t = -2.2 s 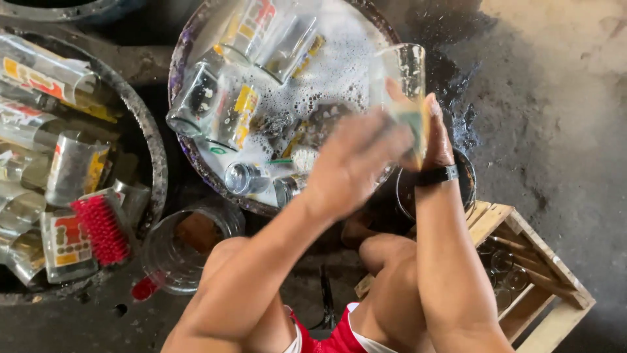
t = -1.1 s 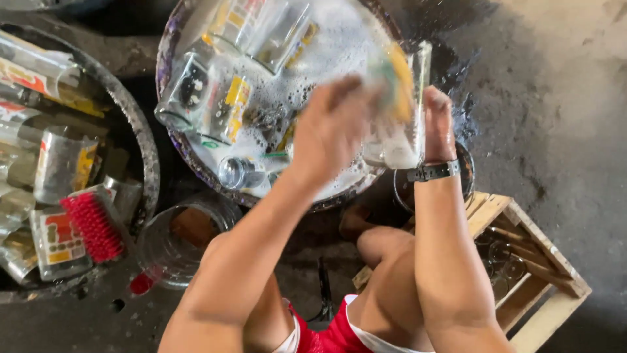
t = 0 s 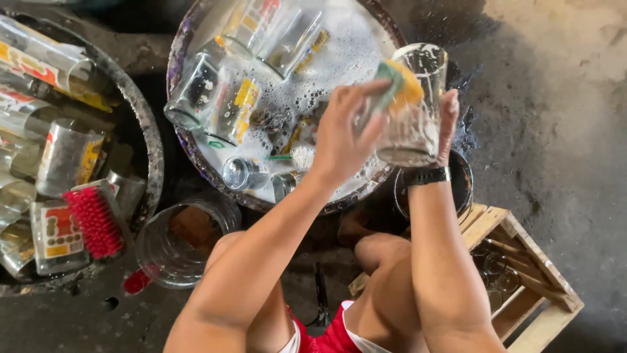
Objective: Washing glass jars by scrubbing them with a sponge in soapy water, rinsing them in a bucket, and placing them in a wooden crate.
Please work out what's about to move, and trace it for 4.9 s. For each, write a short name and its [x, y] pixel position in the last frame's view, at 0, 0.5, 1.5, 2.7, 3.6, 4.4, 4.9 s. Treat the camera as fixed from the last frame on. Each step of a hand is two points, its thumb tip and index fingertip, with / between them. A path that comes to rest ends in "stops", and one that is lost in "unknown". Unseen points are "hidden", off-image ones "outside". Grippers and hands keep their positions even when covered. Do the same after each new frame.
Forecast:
clear glass jar: [413, 106] [419, 105] [399, 92] [448, 115] [445, 108] [426, 104] [443, 94]
yellow and green sponge: [398, 86] [383, 122] [277, 112] stops
green-handled white bottle brush: [289, 158] [289, 158] [289, 158] [306, 159] [364, 125] [420, 122] [438, 112]
left hand: [380, 110]/[384, 85] [363, 127]/[386, 121] [362, 109]/[368, 100] [274, 154]/[279, 162] [300, 133]/[289, 144] [333, 143]/[334, 134] [337, 144]/[337, 133]
right hand: [451, 87]/[397, 74] [453, 86]/[404, 74] [430, 84]/[405, 68] [501, 99]/[455, 78] [506, 99]/[455, 93] [484, 87]/[450, 84] [506, 94]/[461, 65]

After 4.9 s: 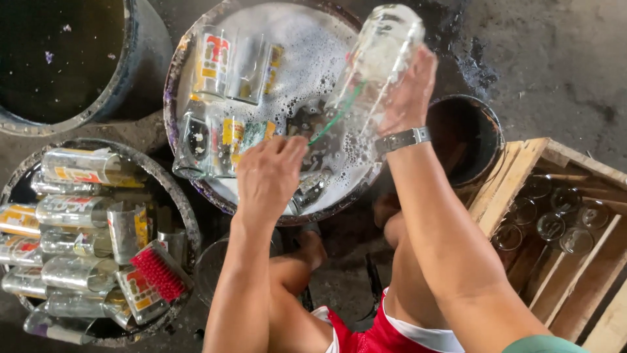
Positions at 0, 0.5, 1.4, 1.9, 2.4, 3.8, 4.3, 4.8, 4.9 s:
clear glass jar: [377, 67] [379, 65] [392, 61] [400, 62] [401, 64] [436, 55] [418, 60] [416, 64] [430, 61]
green-handled white bottle brush: [355, 95] [352, 97] [375, 90] [379, 85] [378, 91] [396, 87] [389, 90] [378, 91] [386, 90]
left hand: [303, 152]/[299, 143] [309, 155]/[315, 149] [327, 147]/[331, 143] [330, 145]/[331, 148] [333, 147]/[327, 147] [343, 153]/[351, 168] [342, 154]/[356, 166] [336, 150]/[342, 168] [337, 149]/[355, 167]
right hand: [426, 44]/[390, 29] [426, 44]/[387, 29] [443, 37]/[398, 18] [444, 33]/[396, 15] [470, 34]/[425, 3] [488, 41]/[415, 6] [478, 39]/[390, 19] [470, 36]/outside [479, 39]/outside

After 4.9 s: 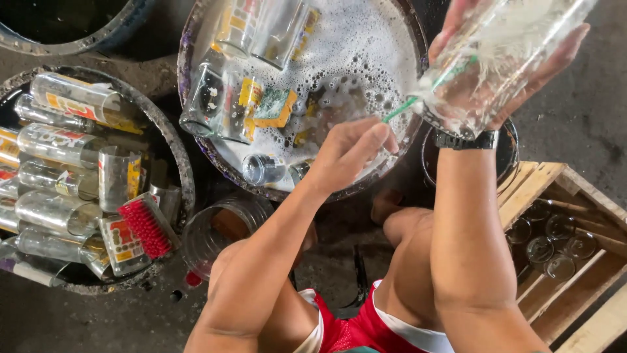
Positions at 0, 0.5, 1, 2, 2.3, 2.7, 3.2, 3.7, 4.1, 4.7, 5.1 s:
clear glass jar: [502, 55] [484, 56] [464, 52] [430, 79] [426, 57] [418, 75] [411, 82] [426, 83] [430, 82] [428, 87] [427, 73]
green-handled white bottle brush: [449, 76] [437, 75] [430, 67] [401, 118] [382, 163] [401, 110] [396, 113] [402, 121] [379, 165] [389, 146] [378, 174]
left hand: [383, 129]/[392, 153] [378, 130]/[394, 151] [378, 125]/[394, 143] [372, 203]/[372, 200] [354, 240]/[360, 238] [370, 201]/[376, 199] [371, 202]/[375, 202] [368, 206]/[372, 214] [358, 239]/[365, 235] [363, 225]/[369, 226] [355, 249]/[365, 247]
right hand: [571, 39]/outside [515, 39]/[530, 17] [521, 30]/outside [489, 76]/[411, 28] [505, 51]/[467, 26] [481, 56]/[448, 32] [467, 62]/[400, 27] [490, 59]/[439, 41] [501, 60]/[427, 20] [481, 63]/[415, 35] [494, 54]/[437, 25]

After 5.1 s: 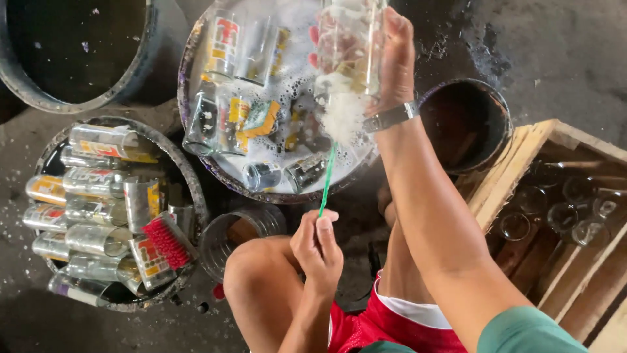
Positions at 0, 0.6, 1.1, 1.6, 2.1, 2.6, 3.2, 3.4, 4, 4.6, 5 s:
clear glass jar: [350, 47] [353, 50] [350, 45] [355, 53] [355, 51] [364, 40] [363, 45] [361, 46] [362, 52] [381, 55] [360, 67]
green-handled white bottle brush: [334, 145] [343, 141] [341, 148] [341, 151] [335, 155] [342, 154] [340, 155] [352, 84] [346, 70] [217, 114] [228, 115]
left hand: [323, 215]/[336, 215] [327, 206]/[339, 204] [327, 212]/[338, 208] [327, 217]/[339, 214] [323, 223]/[334, 217] [327, 220]/[338, 216] [327, 221]/[339, 218] [335, 167]/[351, 170] [315, 152]/[332, 152] [213, 152]/[208, 142] [315, 109]/[337, 126]
right hand: [387, 16]/[353, 7] [387, 14]/[338, 3] [388, 10]/outside [392, 13]/[368, 1] [387, 11]/outside outside [411, 11]/outside [403, 13]/outside [410, 15]/outside [395, 15]/[403, 21] [363, 48]/[409, 28]

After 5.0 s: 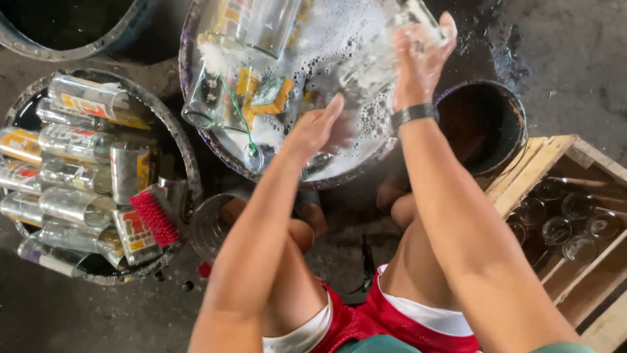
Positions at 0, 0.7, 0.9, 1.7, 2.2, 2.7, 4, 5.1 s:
clear glass jar: [387, 54] [339, 86] [341, 89] [381, 82] [376, 80] [356, 79] [474, 132] [434, 151]
left hand: [337, 96]/[354, 118] [316, 55]/[358, 62] [351, 97]/[348, 99] [395, 105]/[353, 89] [372, 89]/[346, 64] [335, 50]/[346, 69] [508, 124]/[472, 117] [442, 121]/[428, 127]
right hand: [396, 33]/[447, 17] [330, 114]/[335, 65] [394, 57]/[398, 39] outside [424, 35]/[397, 35] [382, 61]/[379, 63] [494, 114]/[487, 114] [432, 170]/[430, 174]

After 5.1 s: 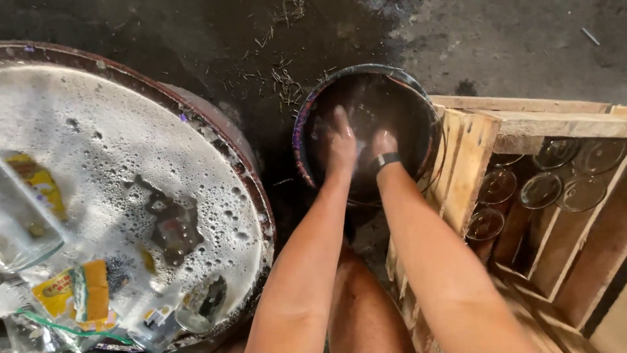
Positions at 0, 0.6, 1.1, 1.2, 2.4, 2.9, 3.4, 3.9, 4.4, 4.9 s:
clear glass jar: [362, 127] [360, 136] [358, 143] [356, 141] [371, 160] [381, 189] [389, 206] [438, 261] [506, 323] [544, 352]
left hand: [340, 113]/[334, 117] [337, 127]/[335, 126] [375, 144]/[336, 141] [375, 149]/[335, 143] [385, 199]/[355, 143] [387, 223]/[367, 156] [380, 222]/[381, 201] outside/[311, 318] outside outside
right hand: [377, 135]/[378, 140] [377, 148]/[382, 142] [374, 130]/[379, 141] [375, 142]/[378, 148] [389, 132]/[375, 135] [413, 184]/[371, 178] [413, 242]/[408, 240] [440, 290]/[496, 259] [513, 343]/[607, 336] outside

